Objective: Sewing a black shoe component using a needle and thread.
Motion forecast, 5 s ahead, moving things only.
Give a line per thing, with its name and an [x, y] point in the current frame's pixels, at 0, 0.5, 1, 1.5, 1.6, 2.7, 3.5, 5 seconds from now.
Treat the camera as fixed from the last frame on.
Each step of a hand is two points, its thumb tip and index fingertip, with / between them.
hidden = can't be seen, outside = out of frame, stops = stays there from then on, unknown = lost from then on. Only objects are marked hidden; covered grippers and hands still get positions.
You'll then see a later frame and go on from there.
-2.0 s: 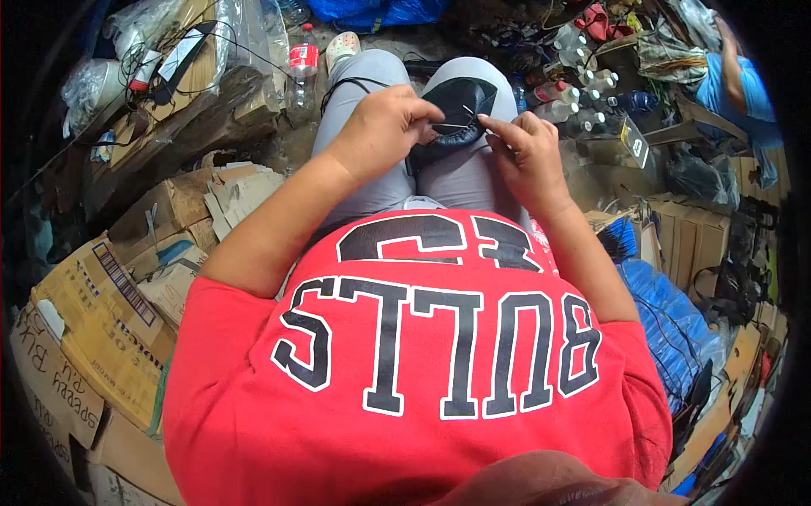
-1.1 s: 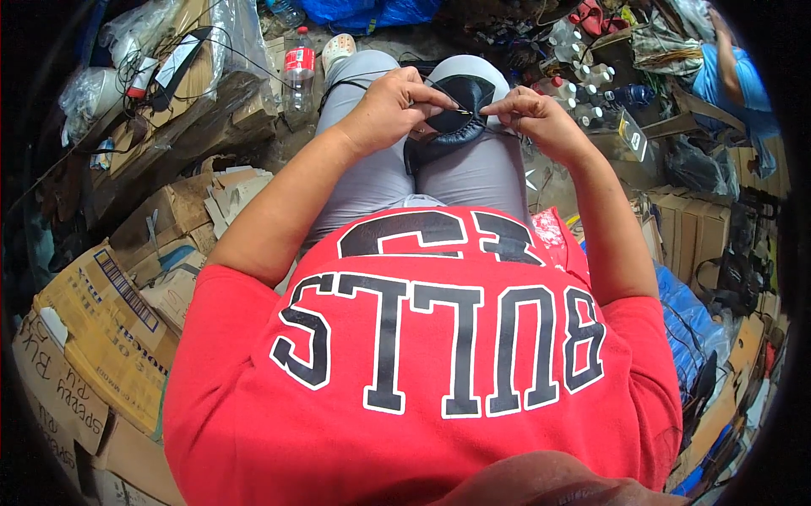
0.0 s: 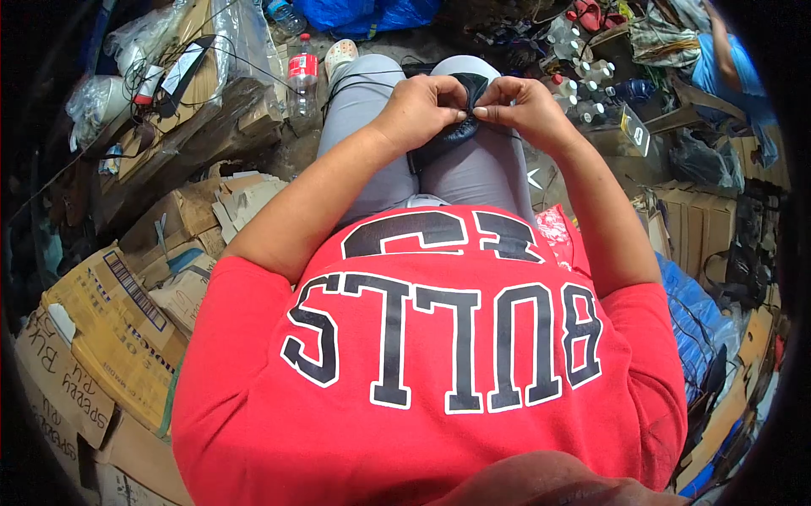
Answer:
black thread: [360, 78] [493, 130] [494, 130] [411, 101] [487, 126] [405, 98] [490, 107] [461, 109]
steel sewing needle: [469, 114] [499, 108] hidden hidden hidden hidden hidden hidden
left hand: [460, 117]/[461, 107] [446, 105]/[449, 103] [454, 105]/[453, 102] [335, 92]/[334, 92] [432, 72]/[433, 72] [321, 93]/[312, 109] [467, 110]/[465, 91] [420, 117]/[425, 95]
right hand: [478, 115]/[480, 111] [516, 129]/[524, 126] [492, 108]/[491, 104] [544, 83]/[545, 91] [501, 31]/[486, 43] [558, 112]/[556, 117] [504, 100]/[496, 95] [501, 110]/[500, 106]

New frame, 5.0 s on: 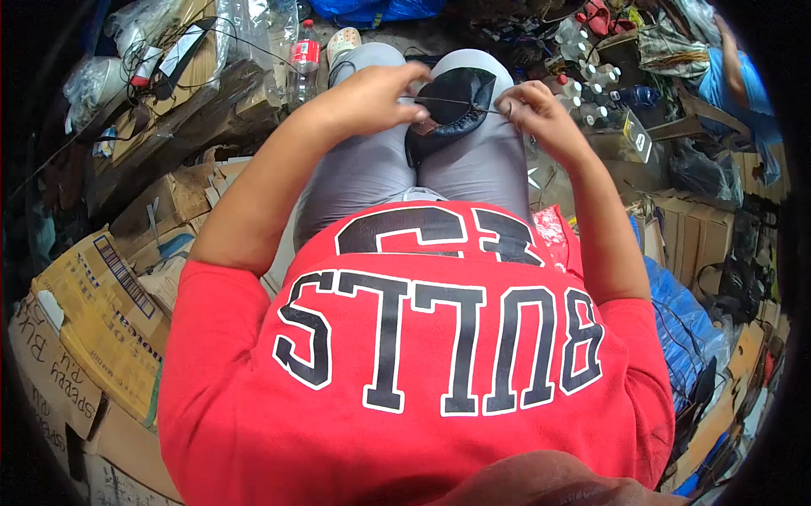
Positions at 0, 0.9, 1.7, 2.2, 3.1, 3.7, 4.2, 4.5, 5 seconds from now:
black thread: [464, 104] [466, 98] [350, 73] [507, 120] [510, 113] [505, 144] [515, 146] stops
steel sewing needle: hidden hidden hidden hidden hidden [451, 97] [469, 102] stops
left hand: [421, 109]/[428, 87] [378, 13]/[371, 43] [486, 97]/[480, 74] [480, 99]/[485, 89] [479, 103]/[494, 95] [435, 80]/[459, 67] [439, 102]/[456, 93] [441, 107]/[458, 100] [449, 103]/[466, 100]
right hand: [504, 107]/[504, 102] [575, 77]/[572, 114] [497, 124]/[512, 133] [528, 124]/[517, 105] [511, 117]/[500, 107] [497, 123]/[489, 110] [508, 125]/[489, 110] [515, 116]/[491, 106] [515, 125]/[489, 107]

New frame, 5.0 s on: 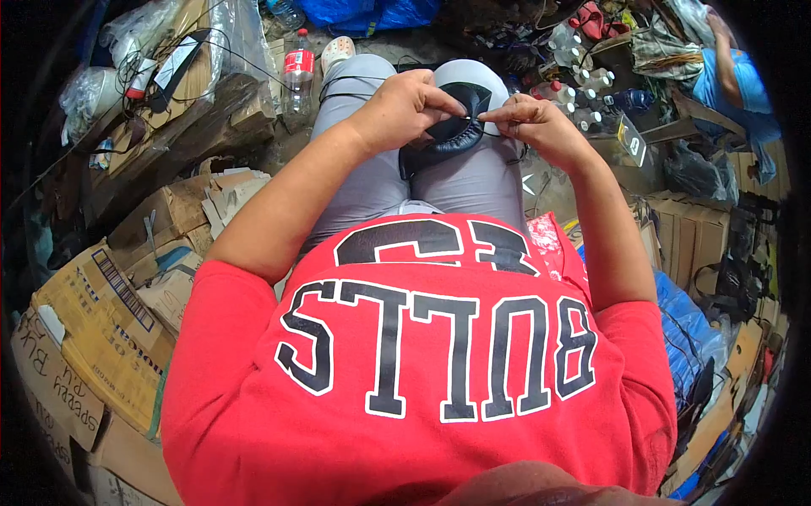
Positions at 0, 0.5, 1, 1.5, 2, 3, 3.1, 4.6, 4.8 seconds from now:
black leather shoe upper: [455, 123] [454, 120] [452, 118] [451, 118] [454, 121] [456, 118] [455, 118] [473, 114] [473, 114]
black thread: [514, 157] [515, 161] [516, 158] [516, 160] [511, 157] [491, 128] [490, 128] [444, 96] [511, 123]
steel sewing needle: [476, 119] [475, 116] [455, 111] [448, 113] hidden hidden hidden hidden hidden
steel sewing needle: [466, 118] [457, 114] [487, 128] [482, 128] hidden hidden hidden hidden hidden
left hand: [443, 115]/[460, 112] [441, 120]/[449, 109] [440, 105]/[439, 105] [433, 128]/[449, 104] [461, 122]/[463, 111] [445, 115]/[447, 110] [445, 114]/[448, 109] [326, 78]/[341, 47] [444, 114]/[448, 101]
right hand: [510, 135]/[483, 118] [496, 138]/[480, 116] [497, 130]/[481, 112] [489, 133]/[476, 114] [474, 125]/[474, 119] [509, 110]/[509, 107] [503, 114]/[503, 113] [601, 161]/[602, 138] [527, 148]/[533, 137]

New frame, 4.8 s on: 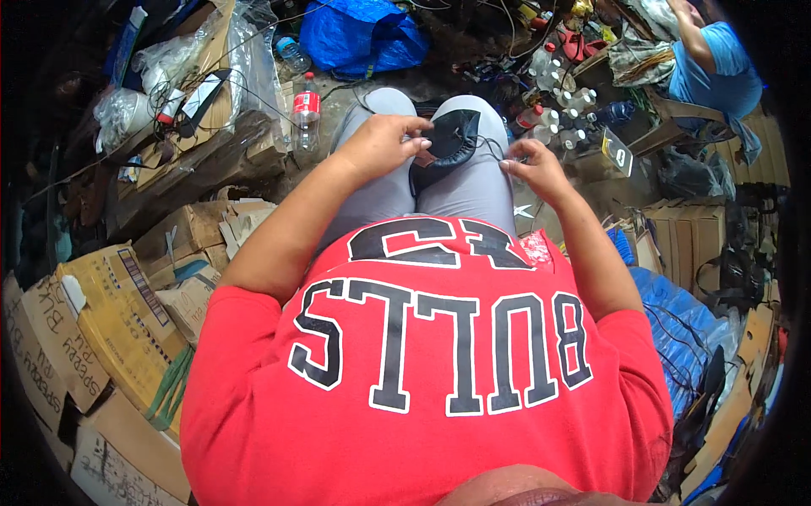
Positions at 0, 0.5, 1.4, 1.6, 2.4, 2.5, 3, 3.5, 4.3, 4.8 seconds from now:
black thread: [484, 143] [440, 131] [490, 149] [491, 149] [493, 143] [459, 139] [476, 137] [399, 101] [489, 152] [500, 175]
left hand: [421, 140]/[425, 129] [267, 105]/[267, 112] [472, 138]/[477, 134] [466, 141]/[481, 138] [452, 131]/[455, 109] [424, 140]/[420, 129] [426, 67]/[418, 95] [448, 173]/[456, 154] [468, 148]/[469, 142] [466, 147]/[468, 142]
right hand: [503, 164]/[508, 154] [577, 171]/[575, 172] [490, 150]/[485, 143] [492, 152]/[486, 143] [497, 142]/[494, 142] [495, 151]/[494, 146] [549, 122]/[547, 148] [490, 127]/[494, 116] [489, 153]/[504, 165] [492, 187]/[480, 174]

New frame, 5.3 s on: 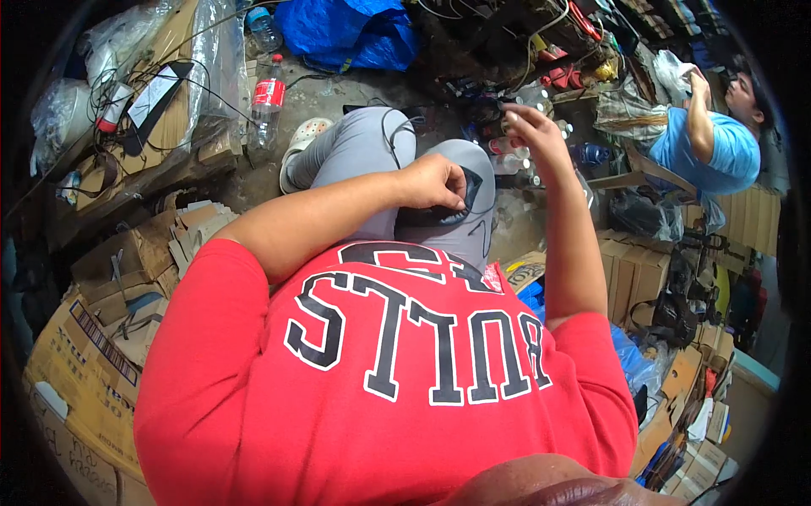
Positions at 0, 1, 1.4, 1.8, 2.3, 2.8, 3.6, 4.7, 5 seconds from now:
black leather shoe upper: [452, 199] [448, 172] [467, 171] [467, 177] [465, 176] [463, 177] [457, 175] stops
awl with dark handle: hidden hidden [548, 150] [521, 222] [506, 219] [505, 213] [502, 204] [489, 203] [493, 215]
left hand: [460, 209]/[457, 201] [448, 201]/[449, 172] [452, 197]/[467, 187] [460, 226]/[476, 212] [470, 215]/[484, 202] [471, 217]/[486, 192] [470, 218]/[487, 193] [471, 222]/[484, 194] [467, 216]/[481, 186]
right hand: [507, 120]/[502, 112] [490, 75]/[492, 79] [557, 158]/[538, 136] [530, 231]/[522, 213] [516, 229]/[507, 214] [514, 220]/[505, 208] [519, 207]/[506, 204] [502, 203]/[498, 205] [496, 224]/[490, 215]

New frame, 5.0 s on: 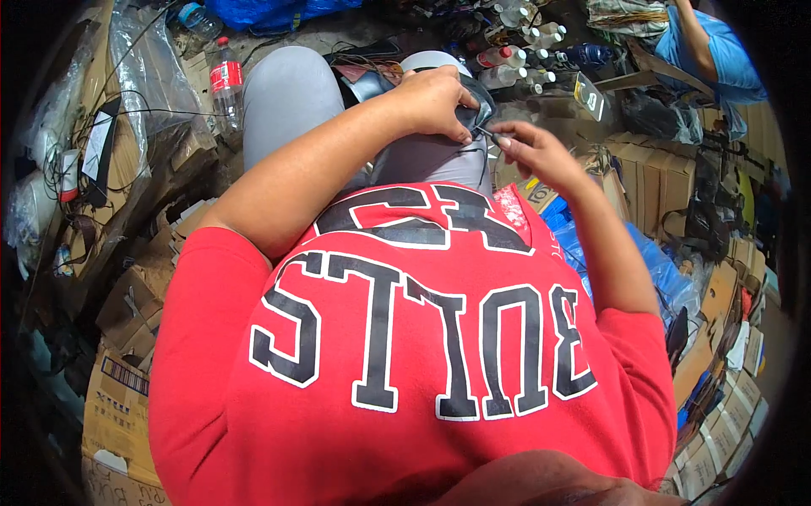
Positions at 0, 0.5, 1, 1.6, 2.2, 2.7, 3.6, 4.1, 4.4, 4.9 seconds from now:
black leather shoe upper: [437, 100] [439, 129] [429, 127] [429, 126] [429, 134] [414, 121] [436, 110] [428, 115] stops
black thread: [482, 157] [482, 157] [482, 157] [482, 157] [482, 157] [482, 157] [482, 157] [471, 150] [461, 115] [469, 119]
awl with dark handle: [495, 137] [489, 134] [475, 130] [477, 128] [530, 61] [453, 4] hidden hidden hidden hidden
left hand: [466, 142]/[474, 106] [461, 107]/[453, 91] [469, 115]/[446, 97] [471, 106]/[445, 97] [466, 112]/[460, 88] [446, 87]/[433, 77] [425, 147]/[421, 127] [406, 113]/[406, 101] [426, 81]/[428, 72] [430, 121]/[423, 114]
right hand: [500, 146]/[492, 137] [473, 137]/[491, 134] [455, 143]/[483, 143] [468, 152]/[490, 141] [534, 70]/[526, 54] outside [451, 100]/[452, 87] [462, 132]/[471, 118] [463, 156]/[463, 150] [473, 173]/[471, 169]

